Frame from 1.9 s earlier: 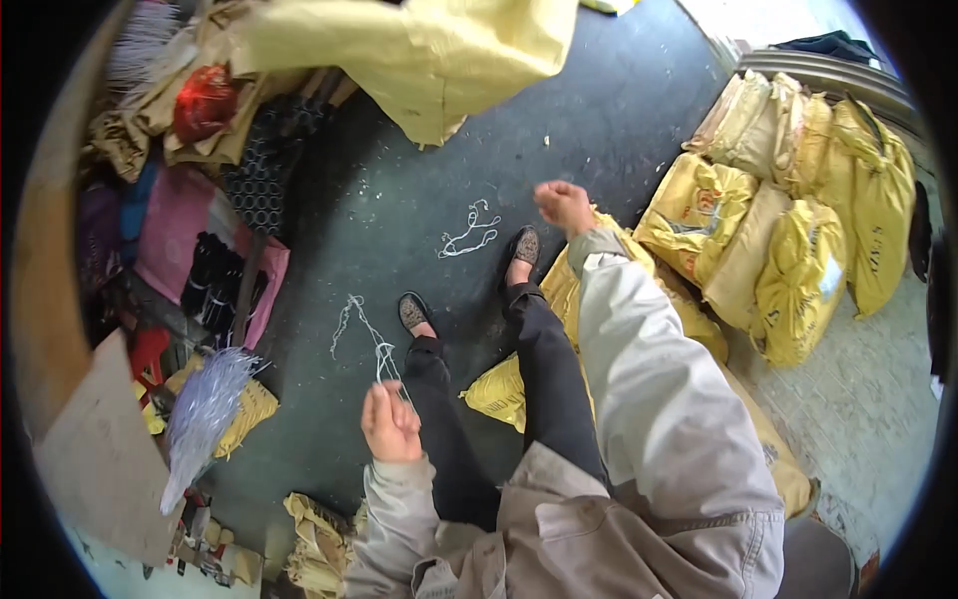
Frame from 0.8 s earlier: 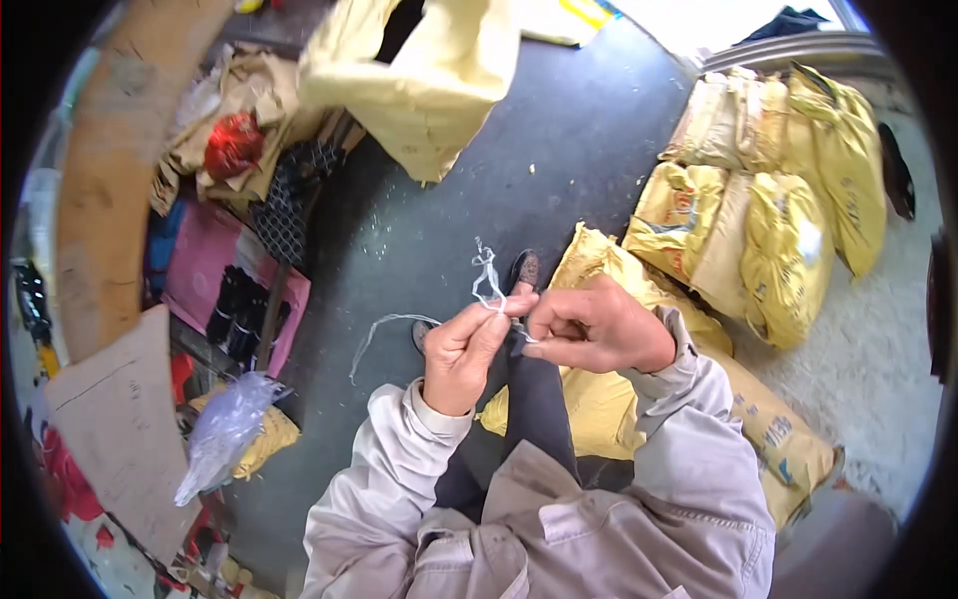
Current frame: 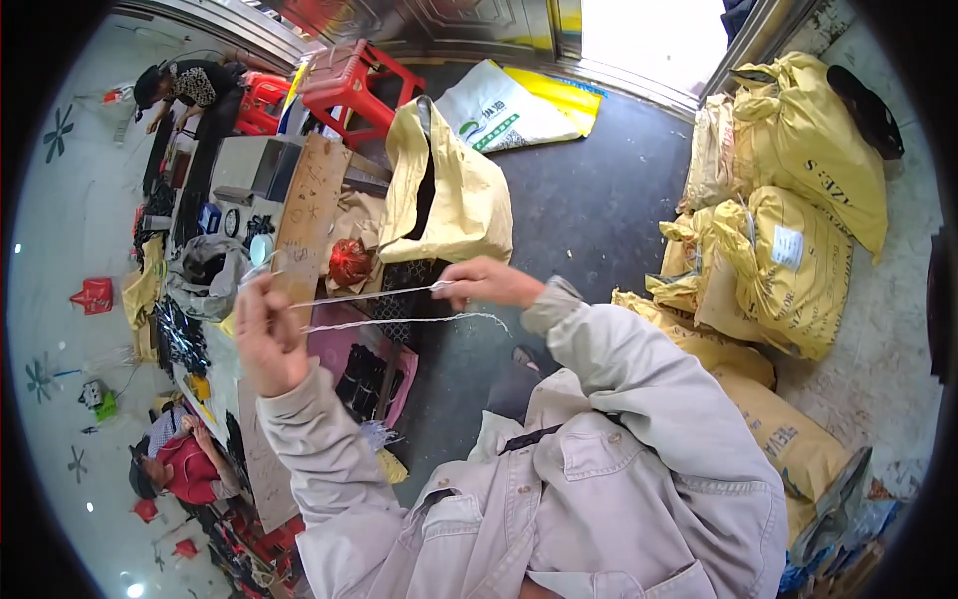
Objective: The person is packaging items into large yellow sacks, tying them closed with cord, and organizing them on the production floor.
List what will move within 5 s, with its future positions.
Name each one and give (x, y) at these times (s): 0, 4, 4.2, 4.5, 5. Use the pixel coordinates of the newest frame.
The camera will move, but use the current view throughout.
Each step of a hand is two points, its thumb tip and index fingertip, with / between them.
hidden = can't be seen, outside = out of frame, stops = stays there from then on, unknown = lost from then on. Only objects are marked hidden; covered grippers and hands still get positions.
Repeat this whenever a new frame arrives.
white cord: (367, 298) (329, 409) (333, 406) (414, 374) (506, 250)
right hand: (444, 294)/(438, 298) (448, 235)/(443, 242) (448, 221)/(447, 232) (486, 139)/(486, 143) (486, 70)/(485, 76)

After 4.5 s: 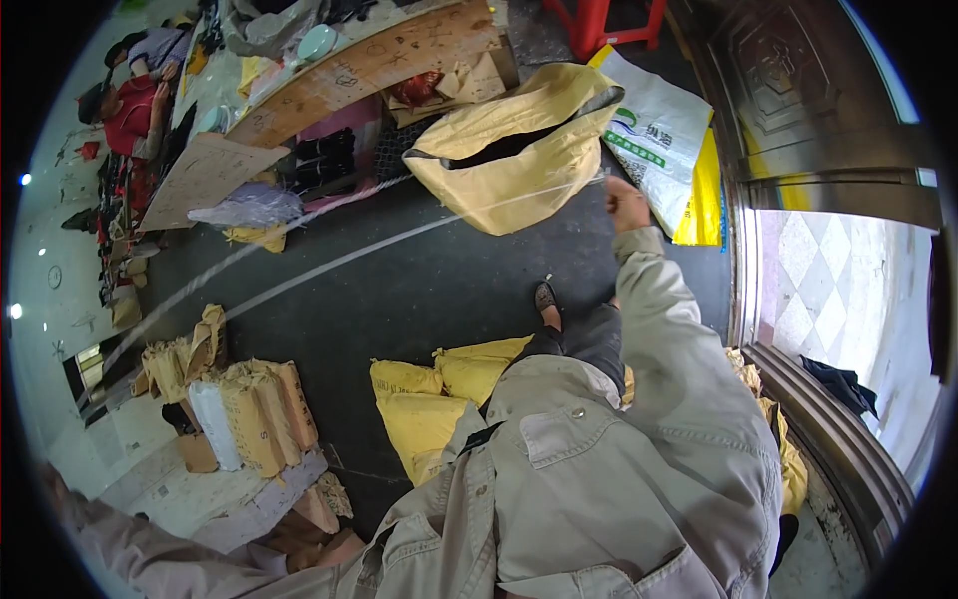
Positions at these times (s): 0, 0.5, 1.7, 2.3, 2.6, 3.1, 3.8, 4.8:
white cord: (329, 267) (469, 322) (387, 342) (408, 337) (453, 316) (553, 347) (584, 321) (428, 478)
right hand: (608, 181)/(605, 181) (692, 163)/(684, 163) (466, 322)/(449, 303) (531, 293)/(527, 292) (678, 237)/(672, 243) (872, 348)/(858, 345) (884, 415)/(875, 414) (581, 366)/(580, 273)

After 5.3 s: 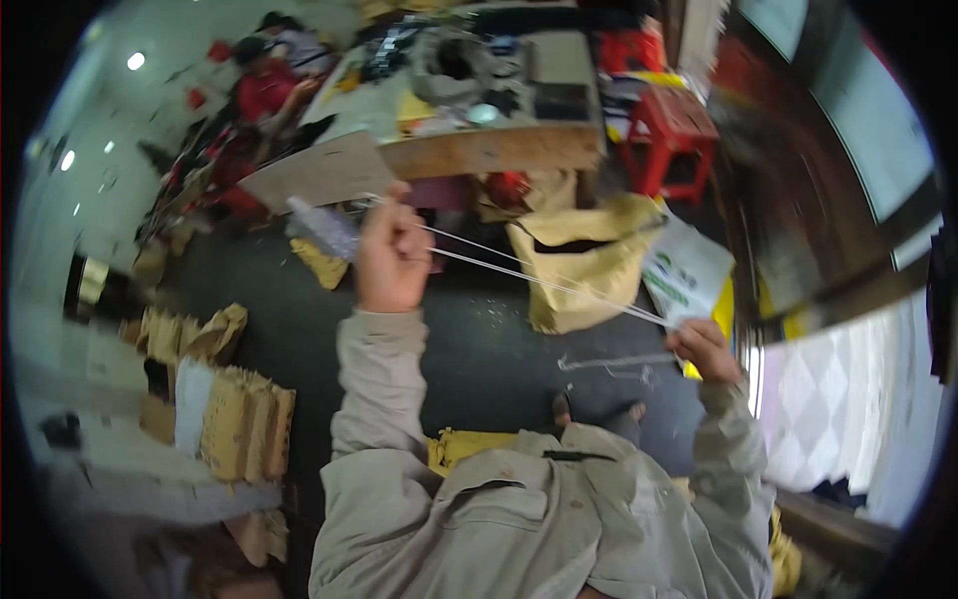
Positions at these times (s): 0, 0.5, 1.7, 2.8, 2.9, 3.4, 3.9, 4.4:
white cord: (524, 277) (573, 274) (643, 287) (700, 171) (708, 174) (676, 180) (620, 240) (631, 177)
left hand: (381, 198)/(395, 186) (439, 217)/(450, 202) (636, 262)/(637, 234) (611, 260)/(617, 279) (588, 249)/(590, 267) (500, 173)/(495, 197) (601, 193)/(586, 215) (544, 185)/(542, 207)
right hand: (678, 327)/(672, 346) (772, 328)/(764, 345) (627, 246)/(631, 246) (758, 72)/(770, 92) (823, 103)/(818, 116) (805, 177)/(801, 184) (662, 215)/(673, 156) (724, 174)/(710, 193)

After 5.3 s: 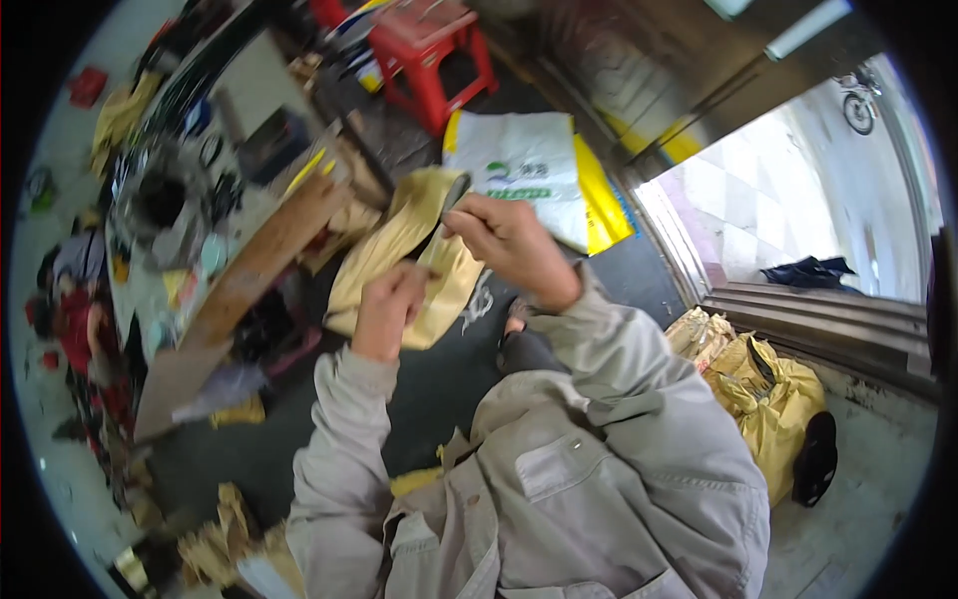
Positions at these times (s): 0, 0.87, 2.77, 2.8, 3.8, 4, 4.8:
white cord: (476, 297) (535, 290) (471, 292) (471, 292) (471, 291) (472, 291) (482, 289)
large yellow sack with grey lining: (401, 252) (401, 252) (444, 254) (444, 254) (443, 251) stops
left hand: (422, 273)/(433, 281) (466, 244)/(473, 238) (426, 294)/(426, 286) (426, 293)/(426, 285) (424, 297)/(423, 288) (424, 298)/(424, 290) (437, 312)/(436, 304)
right hand: (448, 234)/(449, 240) (646, 329)/(645, 329) (443, 300)/(444, 297) (442, 299)/(444, 297) (440, 304)/(444, 299) (437, 306)/(443, 300) (441, 317)/(442, 312)

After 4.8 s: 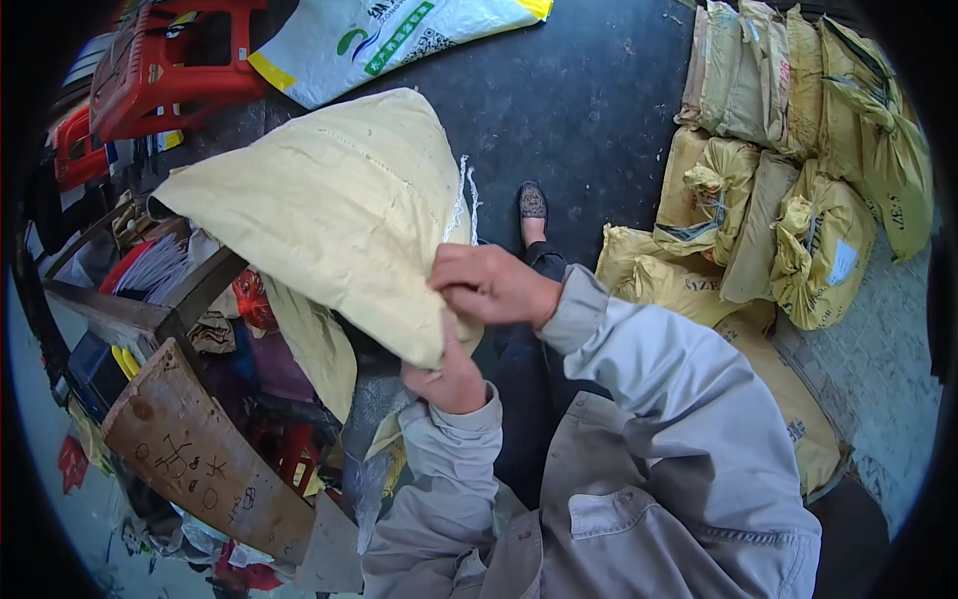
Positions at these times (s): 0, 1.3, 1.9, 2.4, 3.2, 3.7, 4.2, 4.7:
white cord: (461, 202) hidden hidden (396, 295) (335, 286) (317, 274) (287, 276) (281, 288)
large yellow sack with grey lining: (337, 225) (348, 277) (348, 269) (343, 269) (308, 252) (345, 247) (360, 278) (361, 285)
left hand: (436, 317)/(424, 300) (446, 290)/(438, 287) (451, 286)/(437, 290) (367, 316)/(369, 307) (331, 315)/(295, 301) (285, 303)/(277, 289) (280, 298)/(274, 285) (274, 301)/(264, 287)
right hand: (450, 304)/(444, 295) (481, 277)/(466, 271) (465, 298)/(449, 283) (479, 278)/(473, 252) (336, 284)/(338, 284) (321, 271)/(320, 266) (294, 274)/(290, 268) (291, 284)/(284, 279)

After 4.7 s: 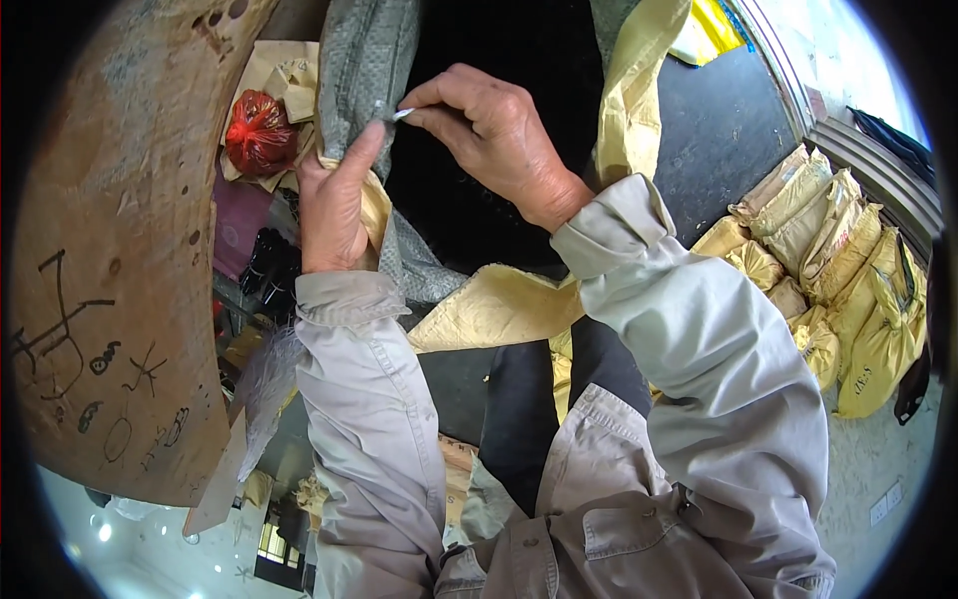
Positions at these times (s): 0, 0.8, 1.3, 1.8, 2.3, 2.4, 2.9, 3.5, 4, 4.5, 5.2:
white cord: (401, 114) (406, 122) (406, 127) (406, 131) (405, 136) (409, 137) (484, 167) (521, 184) (573, 178) outside (473, 215)
large yellow sack with grey lining: (486, 180) (499, 191) (504, 188) (495, 190) (472, 194) (473, 192) (507, 145) stops
left hand: (376, 125)/(362, 101) (389, 132)/(381, 121) (359, 145)/(374, 129) (381, 148)/(382, 138) (365, 151)/(363, 130) (367, 149)/(367, 131) (340, 148)/(348, 148) (310, 125)/(319, 106) (301, 132)/(330, 125) (403, 200)/(407, 151) (429, 305)/(441, 282)
right hand: (420, 118)/(418, 106) (424, 118)/(424, 109) (412, 117)/(416, 104) (416, 124)/(415, 107) (407, 130)/(401, 113) (408, 127)/(400, 113) (769, 210)/(734, 207) (648, 178)/(632, 187) (784, 203)/(775, 160) (422, 2)/outside unknown

